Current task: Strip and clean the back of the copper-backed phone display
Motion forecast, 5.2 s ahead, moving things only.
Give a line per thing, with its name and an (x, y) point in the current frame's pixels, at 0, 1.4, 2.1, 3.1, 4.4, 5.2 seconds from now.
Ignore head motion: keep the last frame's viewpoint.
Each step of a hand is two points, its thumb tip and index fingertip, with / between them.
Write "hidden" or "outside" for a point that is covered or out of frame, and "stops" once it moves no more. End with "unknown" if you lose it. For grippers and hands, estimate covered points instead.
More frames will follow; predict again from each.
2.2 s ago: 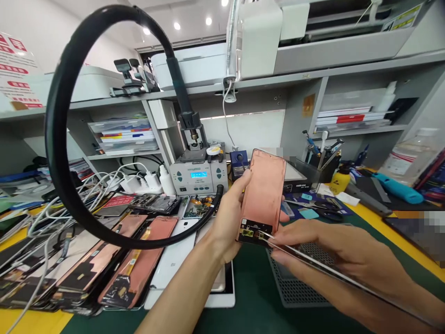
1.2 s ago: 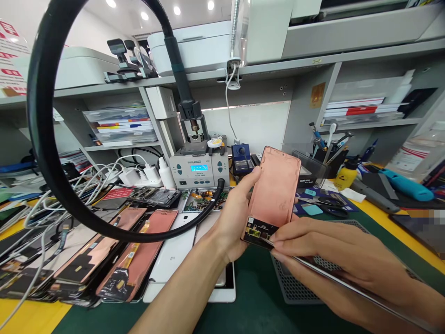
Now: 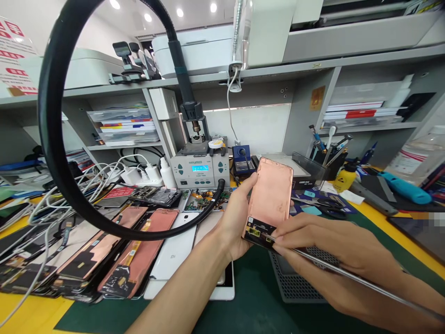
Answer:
metal tweezers: (348, 276) (347, 272) (345, 271) (348, 269) (344, 261) (343, 276)

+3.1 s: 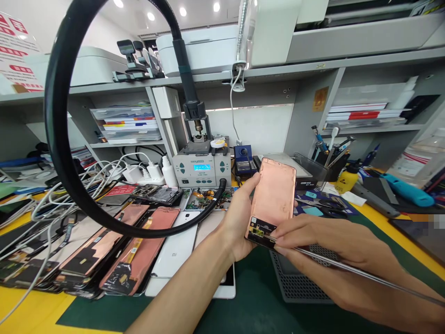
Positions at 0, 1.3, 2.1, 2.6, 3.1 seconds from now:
copper-backed phone display: (272, 203) (273, 203) (276, 197) (277, 198) (258, 183)
metal tweezers: (351, 269) (348, 261) (346, 276) (352, 275) (368, 245)
small piece of yellow tape: (259, 232) (259, 232) (261, 232) (262, 234) (256, 222)
left hand: (260, 177)/(299, 191) (261, 177)/(299, 191) (258, 171)/(301, 184) (259, 168)/(308, 192) (237, 161)/(284, 176)
right hand: (287, 249)/(282, 251) (287, 244)/(280, 249) (286, 251)/(278, 251) (291, 249)/(285, 257) (300, 229)/(297, 240)

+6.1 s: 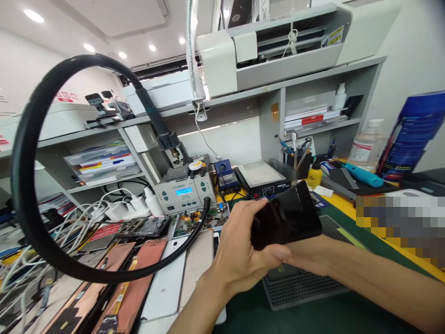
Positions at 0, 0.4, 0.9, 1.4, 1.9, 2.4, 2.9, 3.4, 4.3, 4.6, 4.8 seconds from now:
copper-backed phone display: (286, 218) (261, 196) (244, 198) (235, 197) (227, 198) (227, 202) (227, 202) (228, 204) (239, 204) stops
small piece of yellow tape: hidden hidden hidden hidden hidden (245, 237) (252, 243) (252, 238) (253, 230) (254, 226) (254, 225)
left hand: (288, 249)/(271, 203) (253, 220)/(261, 198) (234, 207)/(257, 202) (218, 201)/(249, 199) (209, 198)/(245, 197) (204, 194)/(246, 196) (202, 189)/(241, 188) (201, 188)/(248, 192) (216, 188)/(248, 186) (222, 189)/(246, 184) (222, 190)/(250, 186)
right hand: (248, 234)/(247, 235) (247, 239)/(255, 247) (252, 240)/(254, 246) (255, 241)/(252, 242) (251, 243)/(249, 243) (253, 247)/(250, 248) (259, 247)/(256, 257) (259, 241)/(258, 244) (264, 230)/(263, 239) stops

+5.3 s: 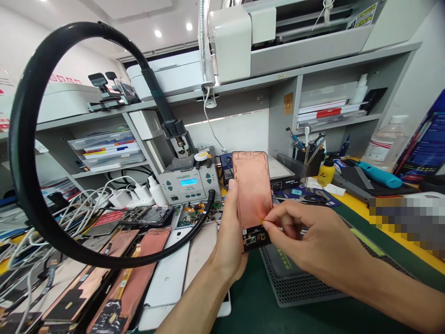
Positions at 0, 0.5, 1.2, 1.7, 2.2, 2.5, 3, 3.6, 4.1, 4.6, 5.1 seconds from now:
copper-backed phone display: (252, 199) (250, 200) (251, 200) (250, 201) (253, 202) (254, 203) (253, 202) (253, 203) (254, 204) (233, 191) (226, 190)
metal tweezers: hidden hidden hidden hidden hidden hidden hidden hidden hidden (289, 232) (281, 223)
small piece of yellow tape: (261, 219) (261, 220) (262, 220) (262, 220) (264, 222) (264, 223) (262, 223) (260, 222) (263, 222) (230, 205) (230, 205)
left hand: (235, 180)/(268, 181) (232, 180)/(262, 184) (232, 180)/(263, 185) (230, 180)/(261, 186) (236, 180)/(269, 185) (233, 181)/(265, 183) (230, 180)/(267, 184) (232, 181)/(264, 181) (236, 182)/(269, 184) (213, 176)/(253, 184) (207, 173)/(243, 179)
right hand: (270, 224)/(271, 231) (264, 218)/(276, 228) (267, 219)/(286, 229) (266, 221)/(288, 230) (263, 210)/(292, 225) (261, 215)/(286, 226) (260, 217)/(283, 226) (258, 223)/(281, 226) (260, 214)/(283, 219) (275, 205)/(285, 216) (295, 230)/(304, 231)

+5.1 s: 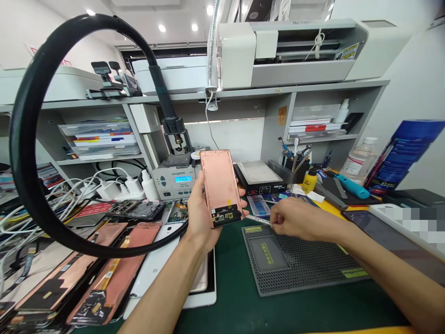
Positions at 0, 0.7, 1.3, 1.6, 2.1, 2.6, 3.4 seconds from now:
copper-backed phone display: (222, 187) (214, 185) (217, 185) (219, 185) (223, 189) (224, 190) (228, 195)
metal tweezers: (268, 222) (264, 209) (306, 206) (287, 255) (282, 255) stops
left hand: (205, 171)/(238, 179) (199, 169)/(230, 173) (196, 170)/(234, 174) (197, 169)/(236, 175) (202, 173)/(239, 177) (203, 176)/(241, 178) (211, 178)/(241, 182)
right hand: (279, 229)/(287, 230) (254, 225)/(253, 222) (266, 200)/(265, 190) (263, 241)/(249, 234) (264, 239)/(246, 234) stops

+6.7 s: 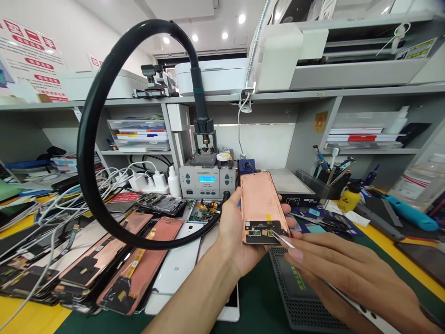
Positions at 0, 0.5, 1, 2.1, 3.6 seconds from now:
copper-backed phone display: (263, 208) (263, 209) (255, 195) (262, 205) (272, 210)
metal tweezers: (335, 289) (335, 289) (373, 273) hidden (306, 262)
left hand: (248, 189)/(284, 195) (248, 188)/(281, 196) (236, 174)/(277, 189) (251, 181)/(280, 205) (255, 184)/(294, 216)
right hand: (310, 258)/(290, 252) (307, 259)/(289, 252) (317, 238)/(310, 224) (288, 250)/(278, 243) (289, 248)/(284, 254)

